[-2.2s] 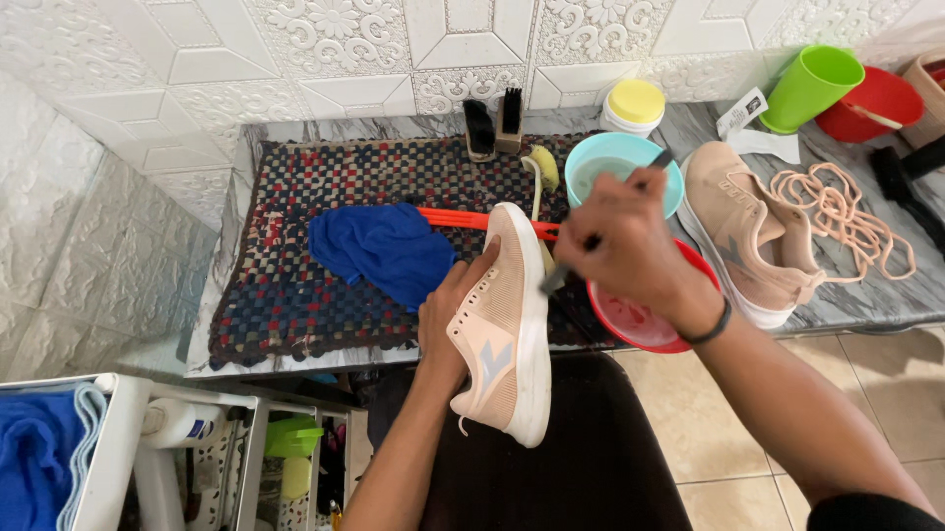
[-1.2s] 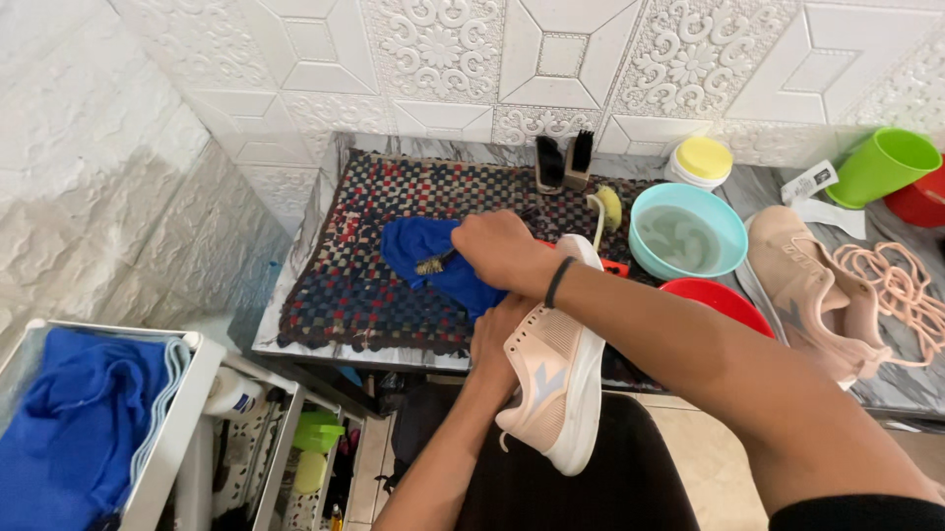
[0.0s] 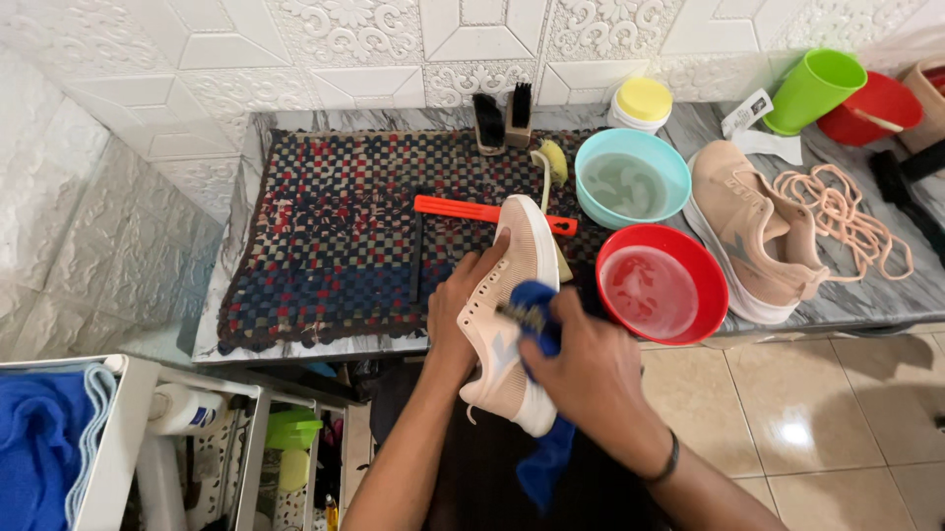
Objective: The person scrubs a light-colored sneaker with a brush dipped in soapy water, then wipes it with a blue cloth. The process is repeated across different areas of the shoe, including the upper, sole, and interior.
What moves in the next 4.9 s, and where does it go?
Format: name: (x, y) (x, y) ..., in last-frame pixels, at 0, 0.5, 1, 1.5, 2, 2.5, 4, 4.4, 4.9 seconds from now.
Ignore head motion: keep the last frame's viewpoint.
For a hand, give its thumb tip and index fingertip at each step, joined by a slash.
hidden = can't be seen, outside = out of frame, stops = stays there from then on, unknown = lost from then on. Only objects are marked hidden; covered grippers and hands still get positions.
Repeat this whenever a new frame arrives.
peach sneaker with white sole: (511, 316) (522, 320) (520, 314) (520, 313) (518, 297) (515, 287) stops
slim black scrubbing brush: (554, 336) (529, 166) (447, 52) (690, 180) (724, 263) (718, 262) (599, 220) (593, 268) (614, 245)
blue cloth: (543, 369) (540, 239) (443, 126) (415, 200) stops
left hand: (506, 284)/(504, 232) (498, 283)/(503, 233) (500, 284)/(503, 228) (504, 283)/(502, 227) (493, 257)/(493, 213) (502, 257)/(495, 206) stops
right hand: (526, 340)/(556, 317) (495, 182)/(521, 176) (396, 84)/(444, 56) (681, 189)/(664, 171) (716, 277)/(692, 243) (709, 276)/(689, 254) (562, 226)/(594, 249) (551, 291)/(580, 301) (579, 251)/(608, 269)

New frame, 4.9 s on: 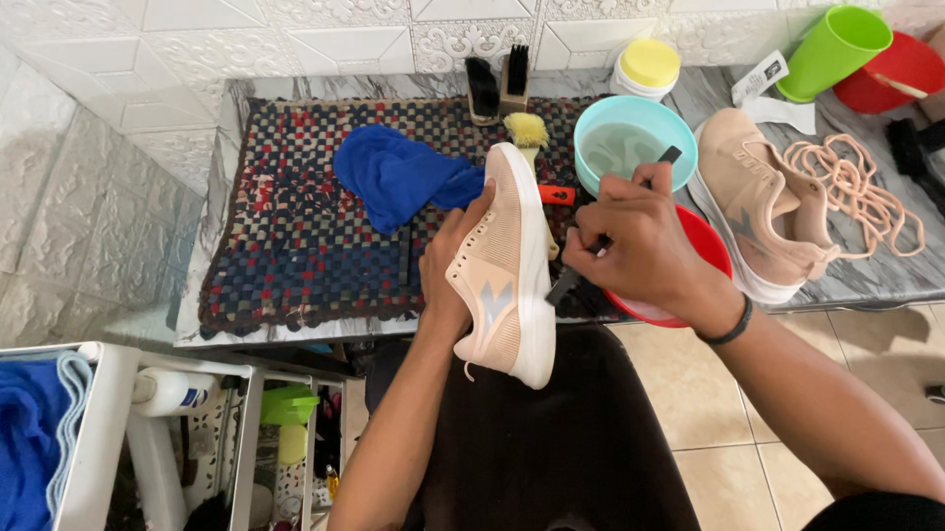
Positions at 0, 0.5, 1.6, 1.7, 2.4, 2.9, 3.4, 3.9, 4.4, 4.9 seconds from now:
slim black scrubbing brush: (611, 226) (564, 259) (539, 287) (557, 240) (695, 138) (725, 164) (726, 268) (731, 298) (731, 296) (720, 284)
right hand: (573, 232)/(605, 251) (520, 281)/(545, 292) (496, 323)/(525, 323) (510, 267)/(538, 276) (665, 135)/(670, 127) (711, 176)/(698, 155) (716, 281)/(700, 261) (719, 307)/(705, 290) (730, 310)/(704, 284) (730, 295)/(695, 272)

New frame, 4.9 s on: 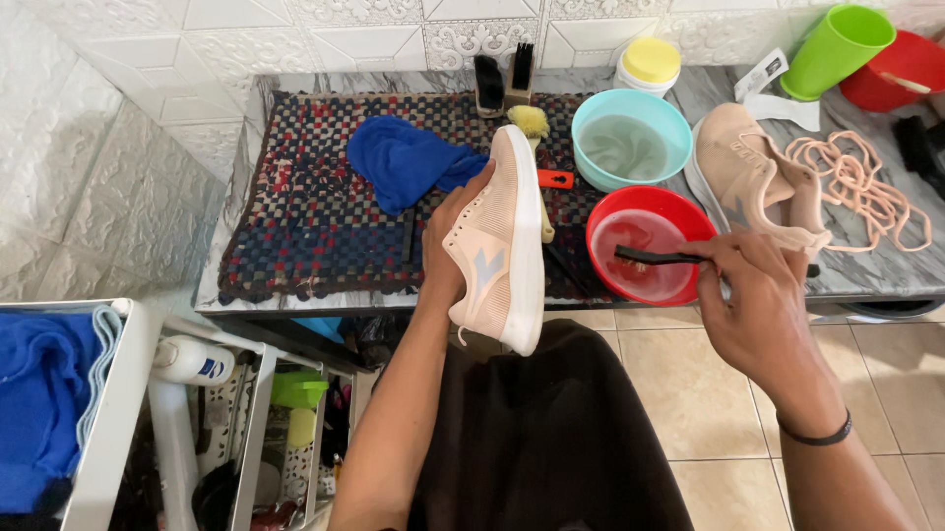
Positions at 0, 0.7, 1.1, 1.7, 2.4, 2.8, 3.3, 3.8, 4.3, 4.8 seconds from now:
slim black scrubbing brush: (703, 260) (586, 242) (607, 213) (612, 207) (562, 206) (551, 233) (561, 172) (548, 187) (547, 211) (588, 164)
left hand: (495, 213)/(488, 161) (490, 207)/(489, 161) (492, 207)/(490, 160) (493, 208)/(492, 161) (487, 198)/(487, 165) (498, 197)/(492, 190) (499, 206)/(490, 160) stops
right hand: (713, 270)/(680, 248) (553, 256)/(581, 281) (570, 225)/(597, 254) (566, 217)/(593, 242) (516, 238)/(551, 250) (512, 260)/(548, 274) (527, 208)/(549, 206) (515, 223)/(538, 225) (511, 247)/(537, 255) (548, 181)/(574, 198)

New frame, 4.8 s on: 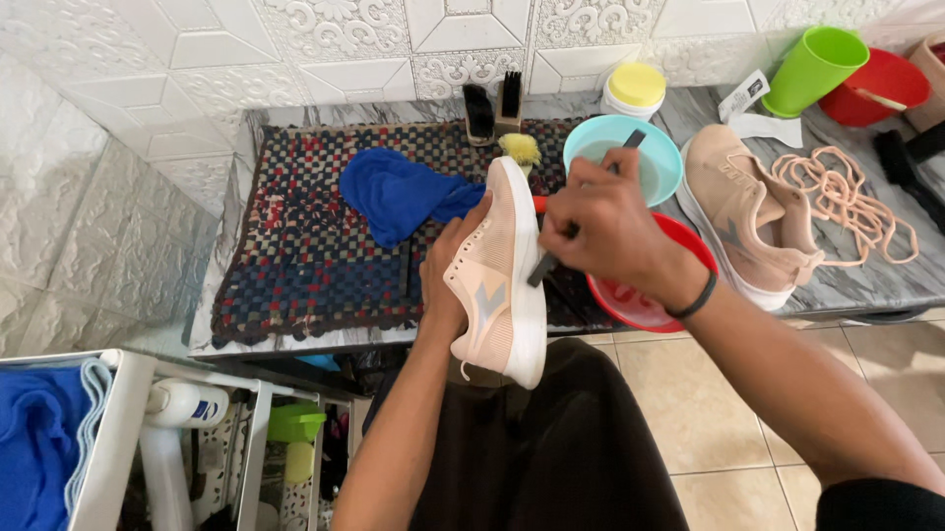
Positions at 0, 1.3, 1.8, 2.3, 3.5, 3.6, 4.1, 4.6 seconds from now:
peach sneaker with white sole: (499, 274) (393, 280) (394, 279) (392, 282) (399, 274) (399, 276) (398, 271) (415, 277)
slim black scrubbing brush: (586, 208) hidden (444, 210) (444, 210) (444, 210) (444, 210) (463, 213) (604, 186)
blue cloth: (403, 193) (402, 186) (448, 67) (436, 273) (391, 117) (386, 154) (407, 165) (407, 165)
left hand: (489, 237)/(485, 196) (371, 245)/(338, 215) (368, 250)/(345, 214) (371, 249)/(353, 215) (373, 242)/(347, 204) (372, 241)/(348, 204) (373, 243)/(344, 211) (387, 243)/(360, 203)
right hand: (544, 217)/(571, 234) (412, 219)/(429, 175) (477, 7)/(480, 11) (420, 321)/(406, 282) (381, 90)/(387, 71) (423, 145)/(420, 112) (446, 219)/(481, 226) (619, 205)/(615, 192)

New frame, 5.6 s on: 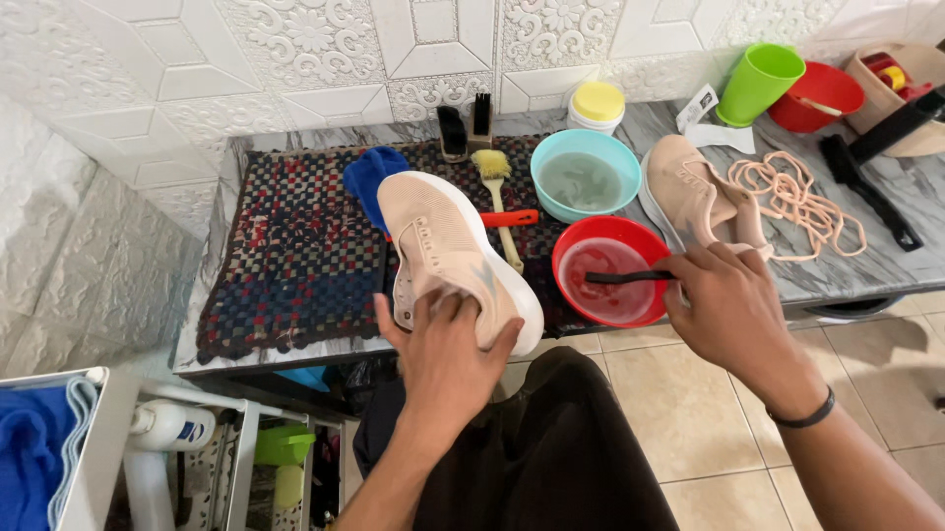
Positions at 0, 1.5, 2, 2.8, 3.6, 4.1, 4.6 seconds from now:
slim black scrubbing brush: (660, 276) (557, 255) (543, 252) (561, 261) (567, 251) (570, 250) (551, 281)
left hand: (517, 322)/(475, 318) (503, 292)/(498, 307) (494, 295)/(495, 313) (495, 294)/(491, 311) (483, 301)/(478, 322) (481, 301)/(472, 326) (475, 298)/(467, 327)
right hand: (677, 289)/(660, 272) (526, 257)/(564, 276) (513, 257)/(549, 274) (525, 274)/(557, 285) (535, 248)/(567, 268) (539, 248)/(570, 270) (522, 280)/(555, 303)

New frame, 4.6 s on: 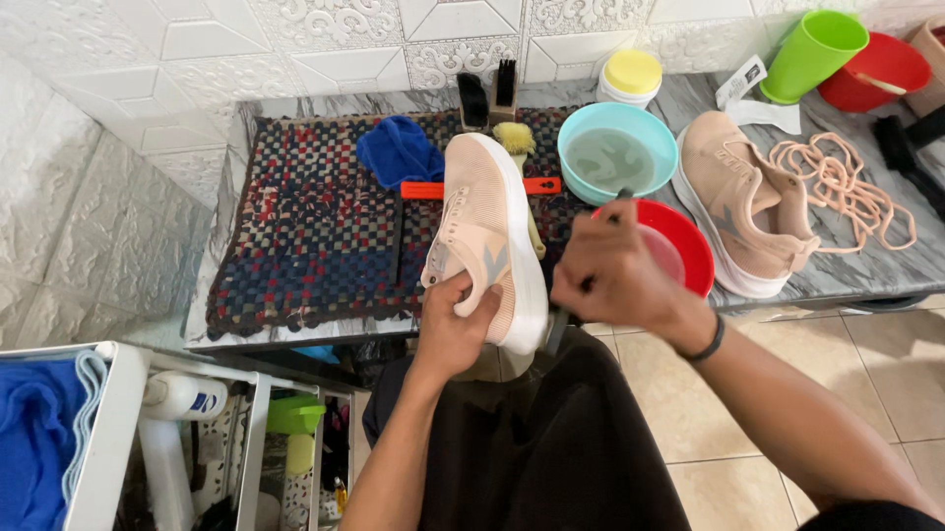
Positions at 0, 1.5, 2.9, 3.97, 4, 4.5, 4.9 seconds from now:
slim black scrubbing brush: (586, 273) (585, 227) (587, 187) (536, 245) (537, 235) (640, 150) (672, 167)
left hand: (498, 284)/(489, 314) (487, 292)/(477, 319) (486, 289)/(480, 319) (485, 291)/(475, 324) (487, 291)/(476, 323) (486, 292)/(478, 322) (490, 297)/(476, 331)
right hand: (551, 269)/(586, 294) (560, 225)/(578, 239) (544, 185)/(581, 208) (505, 236)/(535, 240) (504, 243)/(537, 248) (629, 146)/(636, 146) (667, 180)/(655, 168)

